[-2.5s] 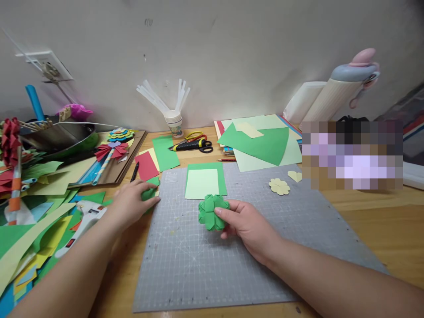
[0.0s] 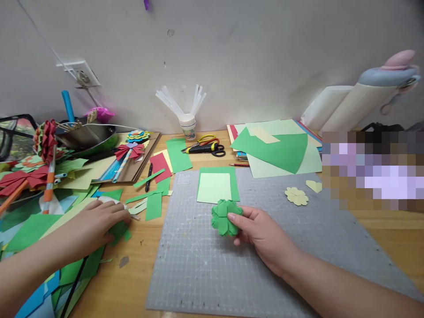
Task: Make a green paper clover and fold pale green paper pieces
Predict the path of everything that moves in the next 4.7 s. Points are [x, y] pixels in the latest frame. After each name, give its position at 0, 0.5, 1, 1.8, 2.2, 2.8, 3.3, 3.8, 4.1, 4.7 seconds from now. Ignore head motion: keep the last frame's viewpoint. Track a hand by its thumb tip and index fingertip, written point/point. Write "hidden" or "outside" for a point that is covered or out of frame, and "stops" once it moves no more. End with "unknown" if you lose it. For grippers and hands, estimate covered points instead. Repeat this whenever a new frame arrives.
green paper clover: [226, 217] [226, 218] [226, 218] [226, 218] [227, 218] [223, 243] [219, 244] [220, 239] [220, 237] [222, 231]
narrow green paper strip: [149, 178] [149, 178] [149, 178] [151, 176] [152, 175] [202, 207] [195, 205] [159, 181] hidden hidden
small green paper rectangle: [163, 186] [163, 186] [163, 186] [163, 186] [163, 186] [163, 186] [163, 186] [163, 186] [164, 186] [170, 179]
left hand: [107, 229]/[129, 227] [112, 243]/[115, 242] [123, 228]/[120, 235] [150, 180]/[148, 175] [153, 178]/[144, 181] [187, 206]/[187, 209] [182, 210]/[180, 214] [162, 194]/[164, 189] [163, 191]/[165, 184] [160, 178]/[162, 184]
right hand: [225, 213]/[223, 221] [225, 213]/[224, 223] [226, 214]/[224, 223] [227, 214]/[226, 224] [226, 214]/[225, 223] [227, 242]/[225, 251] [224, 243]/[226, 258] [222, 238]/[222, 247] [222, 236]/[222, 245] [223, 230]/[221, 237]

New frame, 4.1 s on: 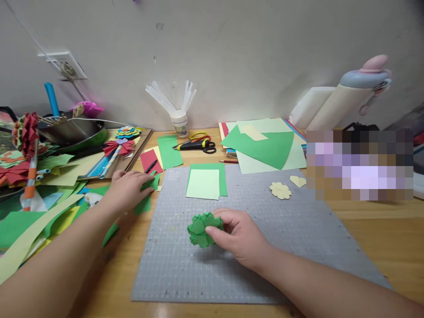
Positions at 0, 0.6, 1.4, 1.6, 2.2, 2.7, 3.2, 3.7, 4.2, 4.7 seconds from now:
green paper clover: [204, 230] [206, 224] [208, 224] [208, 223] [213, 212] [213, 211] [210, 220] [207, 227] [216, 205] [218, 214]
small green paper rectangle: [153, 182] [157, 175] [187, 224] [186, 223] [186, 223] [125, 184] [157, 201] [208, 198] [205, 218] [201, 210]
left hand: [152, 188]/[155, 181] [148, 174]/[150, 181] [191, 212]/[191, 219] [191, 214]/[187, 220] [180, 249]/[190, 245] [124, 203]/[125, 198] [143, 219]/[149, 216] [197, 208]/[187, 213] [192, 221]/[205, 217] [201, 221]/[192, 227]
right hand: [206, 229]/[205, 238] [206, 223]/[206, 230] [207, 220]/[205, 227] [207, 221]/[208, 228] [213, 209]/[214, 217] [214, 208]/[212, 216] [210, 217]/[207, 223] [209, 225]/[207, 229] [218, 200]/[214, 204] [219, 207]/[212, 208]

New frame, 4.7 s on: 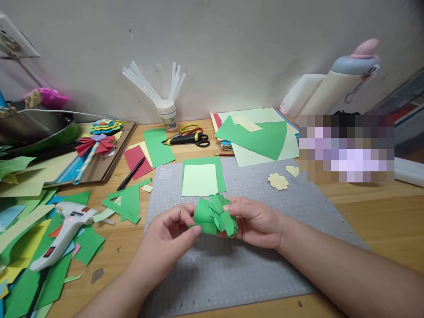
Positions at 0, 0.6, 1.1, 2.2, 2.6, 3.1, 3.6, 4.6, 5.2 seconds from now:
green paper clover: [222, 216] [224, 217] [224, 218] [207, 241] [209, 237] [210, 232] [212, 223] [213, 225] [222, 281]
small green paper rectangle: [205, 216] [201, 216] [200, 215] [206, 216] [204, 221] [201, 220] [195, 215] [179, 205] [179, 205]
left hand: [203, 226]/[193, 235] [202, 222]/[191, 223] [199, 219]/[190, 217] [208, 233]/[195, 240] [206, 233]/[201, 237] [207, 223]/[198, 229] [189, 210]/[183, 226] [203, 230]/[208, 234] [196, 280]/[215, 268]
right hand: [222, 208]/[214, 209] [224, 212]/[212, 209] [224, 212]/[212, 211] [211, 239]/[209, 247] [213, 236]/[210, 244] [210, 229]/[212, 239] [212, 219]/[212, 226] [217, 229]/[214, 237] [236, 265]/[213, 271]

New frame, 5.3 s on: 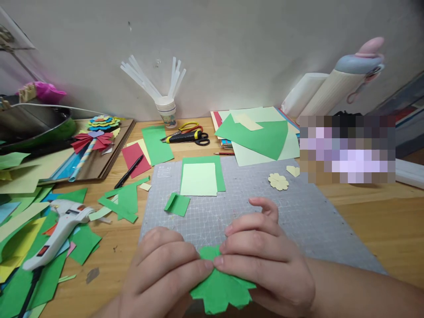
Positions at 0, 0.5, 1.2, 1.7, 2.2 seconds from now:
green paper clover: [221, 283] [212, 225] [219, 209] [219, 210] [223, 205]
small pale paper scrap: [144, 186] [144, 186] [148, 186] [150, 186] [211, 262]
left hand: [196, 271]/[216, 268] [187, 207]/[181, 204] [148, 189]/[147, 187] [148, 190]/[149, 188] [205, 249]/[206, 253]
right hand: [232, 269]/[213, 270] [211, 225]/[216, 231] [219, 210]/[219, 213] [219, 212]/[216, 211] [223, 205]/[223, 208]

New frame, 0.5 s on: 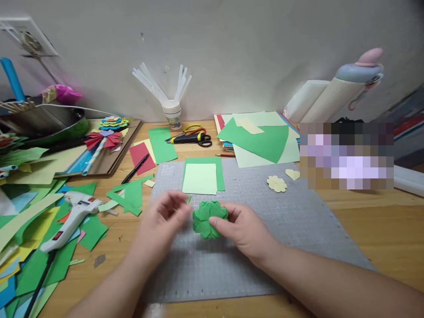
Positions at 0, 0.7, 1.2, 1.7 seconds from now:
green paper clover: [209, 219] [217, 205] [216, 206] [220, 201]
small pale paper scrap: [150, 183] [152, 183] [154, 182] [207, 254]
left hand: [187, 202]/[182, 199] [152, 185]/[151, 184] [152, 186]/[153, 185] [203, 242]/[203, 246]
right hand: [208, 219]/[213, 224] [217, 205]/[217, 209] [216, 207]/[214, 207] [220, 200]/[220, 204]

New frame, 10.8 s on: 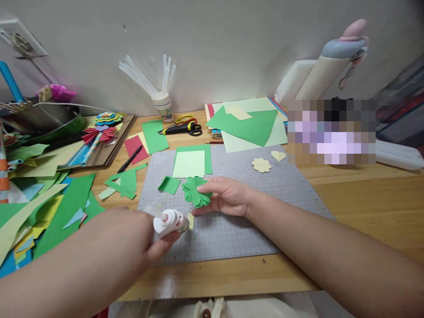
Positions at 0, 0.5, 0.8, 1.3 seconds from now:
green paper clover: [197, 192] [196, 191] [197, 189] [202, 175]
white hot glue gun: [168, 223] [128, 215] [108, 211] [79, 206]
right hand: [197, 189]/[194, 190] [197, 189]/[194, 189] [198, 187]/[197, 185] [204, 174]/[203, 174]

